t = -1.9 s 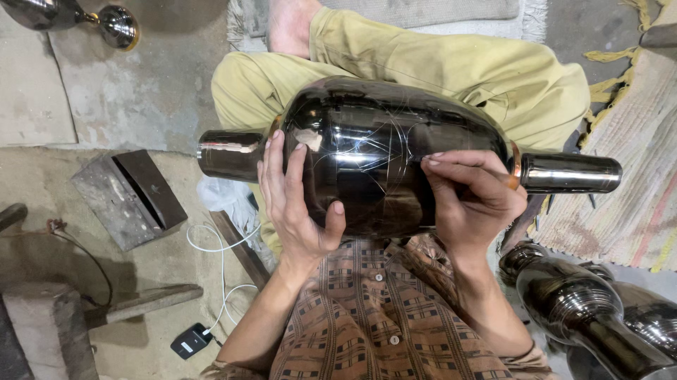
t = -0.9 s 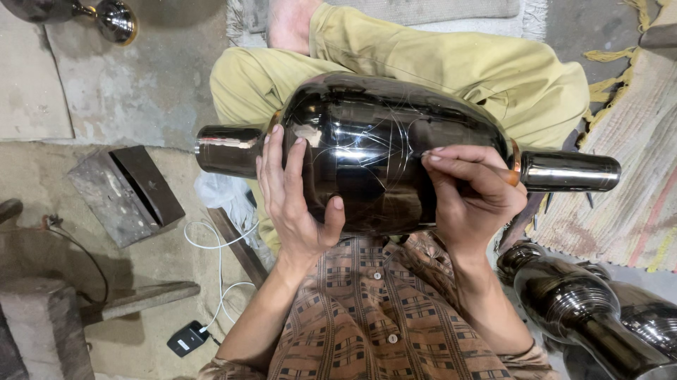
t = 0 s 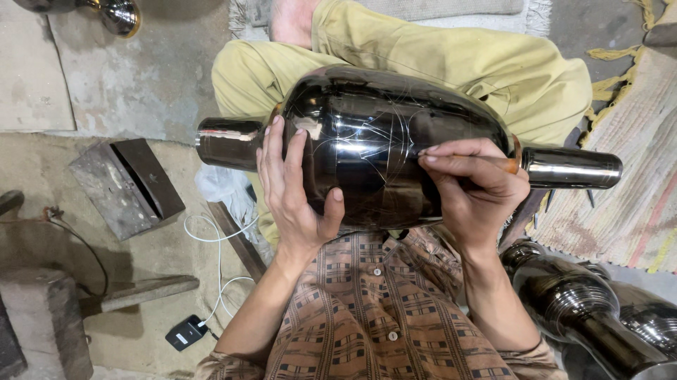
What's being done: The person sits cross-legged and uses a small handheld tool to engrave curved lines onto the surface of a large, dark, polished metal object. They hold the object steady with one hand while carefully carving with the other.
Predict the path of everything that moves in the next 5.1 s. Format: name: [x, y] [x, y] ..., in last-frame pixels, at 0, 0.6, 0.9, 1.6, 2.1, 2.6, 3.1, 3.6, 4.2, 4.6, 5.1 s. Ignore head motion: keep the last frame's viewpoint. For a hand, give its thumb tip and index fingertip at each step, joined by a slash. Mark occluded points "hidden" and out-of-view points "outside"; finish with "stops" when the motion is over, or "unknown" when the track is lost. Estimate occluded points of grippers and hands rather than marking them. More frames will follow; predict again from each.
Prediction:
engraving tool with orange handle: [473, 160] [470, 159] [468, 155] [465, 149] [461, 146] [461, 141] [458, 138] [456, 135] [454, 134] [454, 133] [579, 181]
left hand: [338, 185]/[299, 131] [336, 184]/[296, 131] [335, 183]/[295, 130] [333, 182]/[293, 129] [329, 182]/[292, 130] [330, 182]/[291, 129] [330, 181]/[290, 129] [330, 182]/[290, 129] [331, 181]/[289, 129] [331, 182]/[290, 128] [320, 197]/[282, 137]
right hand: [426, 157]/[429, 157] [423, 160]/[427, 159] [424, 162]/[426, 161] [423, 165]/[425, 165] [424, 165]/[425, 167] [432, 165]/[425, 168] [437, 170]/[429, 173] [439, 168]/[430, 170] [437, 165]/[428, 166] [443, 165]/[434, 172] [552, 180]/[556, 176]

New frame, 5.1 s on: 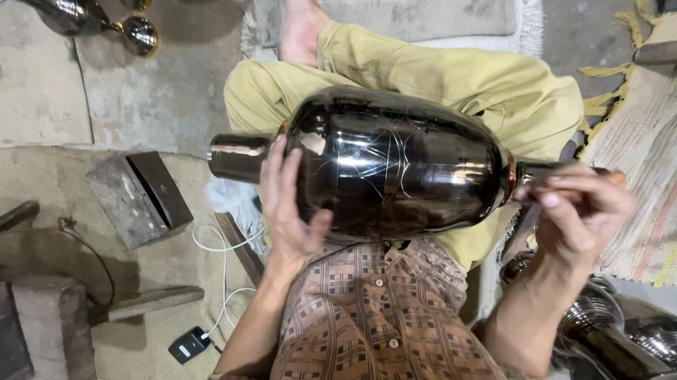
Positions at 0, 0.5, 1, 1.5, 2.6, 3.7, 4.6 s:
large dark polished metal vase: [397, 164] [398, 166] [395, 174] [405, 171] [415, 161] stops
engraving tool with orange handle: [573, 190] [613, 211] [615, 215] [617, 220] [494, 197] [487, 200] [483, 198]
left hand: [324, 204]/[289, 147] [223, 158]/[213, 136] [222, 153]/[225, 142] [294, 175]/[258, 133] [353, 190]/[324, 142] stops
right hand: [548, 189]/[552, 185] [618, 183]/[594, 189] [616, 162]/[589, 189] [614, 188]/[634, 184] [449, 172]/[458, 173] [443, 173]/[448, 175] [439, 174]/[444, 176]

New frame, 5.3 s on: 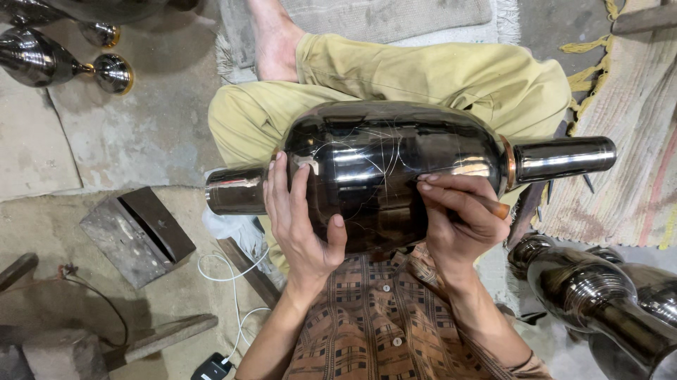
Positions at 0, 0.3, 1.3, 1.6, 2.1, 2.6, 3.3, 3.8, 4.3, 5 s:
large dark polished metal vase: [394, 175] [392, 175] [390, 174] [388, 173] [386, 172] [383, 172] stops
engraving tool with orange handle: [470, 197] [467, 196] [464, 191] [460, 188] [458, 187] [456, 183] [452, 182] [450, 182] stops
left hand: [337, 211]/[303, 164] [337, 209]/[302, 163] [334, 207]/[298, 159] [332, 205]/[296, 158] [330, 204]/[294, 158] [329, 203]/[293, 157] [325, 201]/[291, 155] stops
right hand: [422, 184]/[425, 186] [419, 187]/[422, 188] [417, 187]/[419, 189] [415, 189]/[415, 192] [412, 189]/[413, 191] [412, 189]/[411, 191] [407, 188]/[408, 190] [405, 193]/[406, 197] [417, 193]/[408, 196] [409, 189]/[407, 195]

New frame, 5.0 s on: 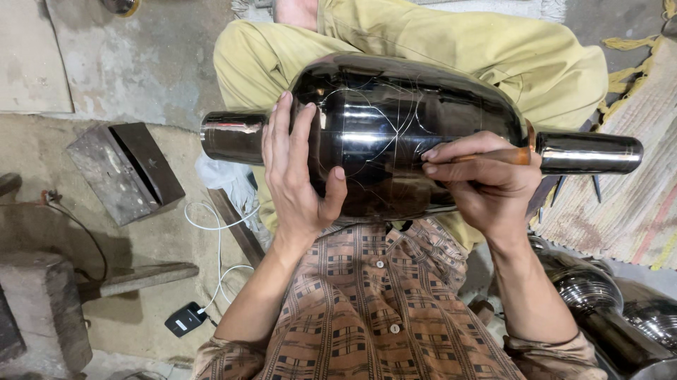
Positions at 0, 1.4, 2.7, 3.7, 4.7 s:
large dark polished metal vase: [406, 138] [406, 140] [410, 143] [410, 151] [406, 157]
engraving tool with orange handle: [480, 157] [480, 153] hidden [640, 210] hidden
left hand: [338, 162]/[306, 106] [339, 161]/[305, 104] [340, 159]/[305, 103] [298, 168]/[261, 115] [243, 110]/[217, 103]
right hand: [434, 166]/[432, 170] [451, 169]/[437, 177] [506, 344]/[529, 374] [633, 178]/[652, 161] [627, 170]/[606, 192]

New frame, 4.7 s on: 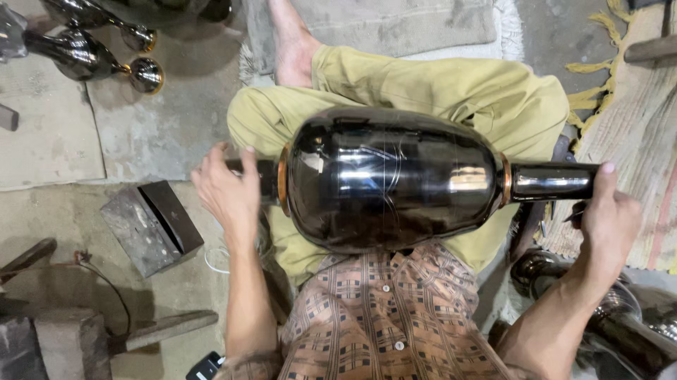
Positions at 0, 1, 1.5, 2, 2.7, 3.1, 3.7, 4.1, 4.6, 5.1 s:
large dark polished metal vase: [394, 179] [393, 166] [392, 163] [390, 162] [389, 161] [388, 162] [387, 161] [385, 162] [382, 160] [378, 160]
engraving tool with orange handle: hidden [469, 155] [466, 157] [463, 157] [457, 154] [456, 154] [455, 151] [452, 149] [447, 145] [444, 143]
left hand: [247, 150]/[225, 147] [338, 188]/[311, 147] [337, 187]/[312, 147] [336, 184]/[311, 144] [335, 182]/[311, 142] [334, 182]/[310, 142] [332, 182]/[309, 141] [331, 183]/[307, 141] [329, 182]/[303, 139] [327, 181]/[302, 138]
right hand: [602, 175]/[589, 198] [424, 151]/[431, 140] [422, 150]/[426, 143] [421, 150]/[425, 143] [417, 153]/[417, 148] [416, 153]/[416, 149] [412, 154]/[414, 149] [410, 156]/[411, 152] [408, 153]/[408, 149] [406, 153]/[406, 149]

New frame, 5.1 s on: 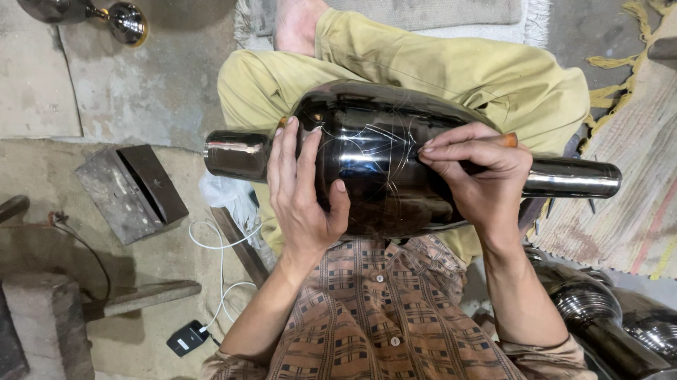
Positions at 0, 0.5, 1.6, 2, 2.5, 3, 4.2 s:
engraving tool with orange handle: [472, 146] [471, 142] [464, 136] [461, 133] [460, 133] [458, 133] [465, 130]
right hand: [427, 152]/[429, 149] [424, 155]/[428, 152] [423, 161]/[425, 158] [425, 161]/[425, 158] [427, 165]/[428, 162] [428, 166]/[428, 164] [440, 161]/[440, 167]

